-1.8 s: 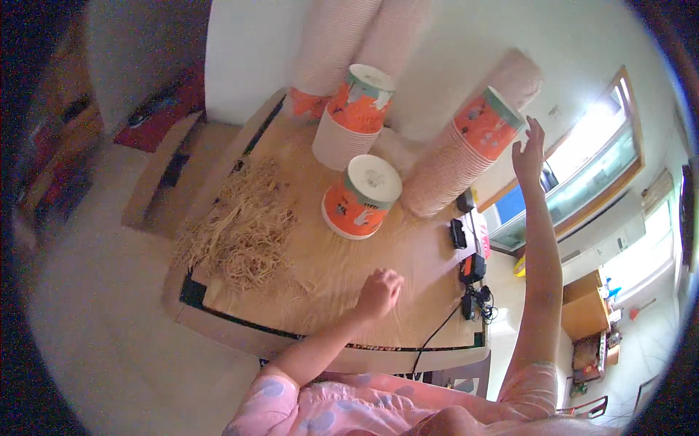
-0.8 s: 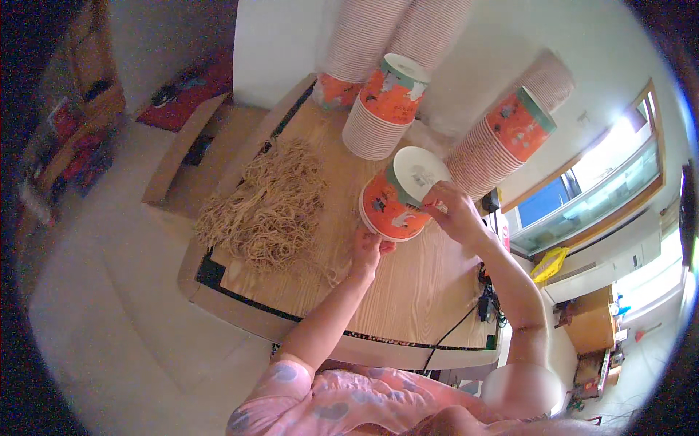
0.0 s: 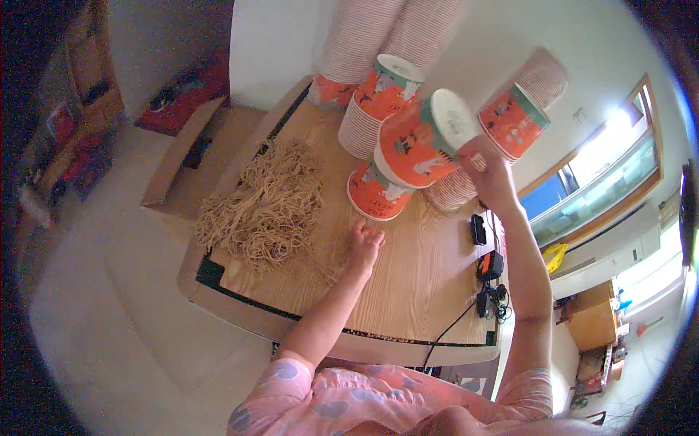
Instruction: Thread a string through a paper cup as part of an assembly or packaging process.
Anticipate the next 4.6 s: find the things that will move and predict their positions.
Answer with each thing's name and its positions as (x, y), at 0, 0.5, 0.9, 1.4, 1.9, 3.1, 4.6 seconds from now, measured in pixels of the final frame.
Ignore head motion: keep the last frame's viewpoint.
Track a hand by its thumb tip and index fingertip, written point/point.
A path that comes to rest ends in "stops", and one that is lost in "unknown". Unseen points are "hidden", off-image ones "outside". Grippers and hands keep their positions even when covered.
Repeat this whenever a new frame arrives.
orange paper cup with white inside: (426, 140) (426, 257) (408, 306) (407, 292) stops
piece of twine string: hidden hidden hidden hidden hidden (311, 173) (375, 259)
left hand: (379, 232)/(365, 220) (374, 242)/(382, 233) (373, 287)/(371, 269) (332, 279)/(331, 273) (301, 277)/(296, 275) (314, 66)/(314, 64) (309, 220)/(310, 213)
right hand: (462, 161)/(466, 152) (441, 289)/(434, 276) (421, 318)/(418, 305) (428, 324)/(432, 308) (425, 312)/(427, 305) (422, 313)/(423, 307) (440, 302)/(444, 296)

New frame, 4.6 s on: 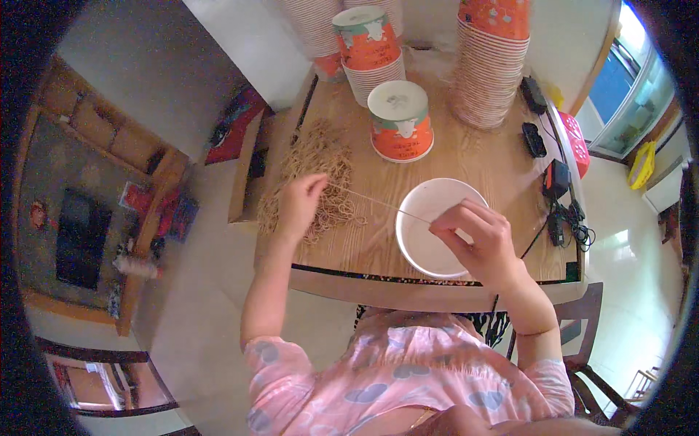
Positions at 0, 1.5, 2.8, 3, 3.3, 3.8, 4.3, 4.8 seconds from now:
orange paper cup with white inside: (439, 226) (449, 223) (454, 227) (454, 227) (457, 229) (464, 228) (469, 229) (474, 221)
piece of twine string: (377, 202) (437, 289) (441, 293) (440, 294) (441, 297) (440, 295) (441, 295) (452, 283)
left hand: (324, 184)/(325, 177) (444, 270)/(445, 265) (444, 261)/(450, 253) stops
right hand: (442, 234)/(442, 227) (464, 278)/(471, 267) (478, 267)/(476, 265) (463, 280)/(466, 274) (460, 282)/(466, 275) (457, 280)/(463, 276) (457, 279)/(460, 271) (453, 291)/(454, 285)

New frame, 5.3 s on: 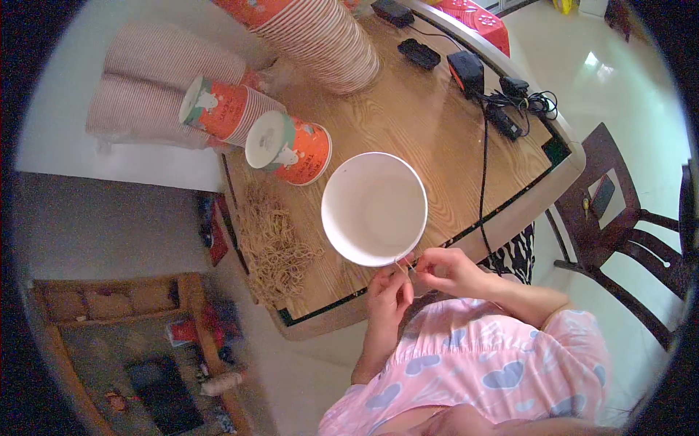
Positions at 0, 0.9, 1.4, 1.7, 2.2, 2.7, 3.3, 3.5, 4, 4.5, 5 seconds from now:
left hand: (400, 269)/(409, 261) (413, 264)/(410, 258) (424, 273)/(424, 267) (417, 268)/(411, 259) (419, 272)/(418, 267) (418, 269)/(413, 260) (399, 276)/(401, 278) (404, 285)/(399, 284) (406, 279)/(408, 268) (410, 278)/(403, 265) (398, 267)/(397, 265)

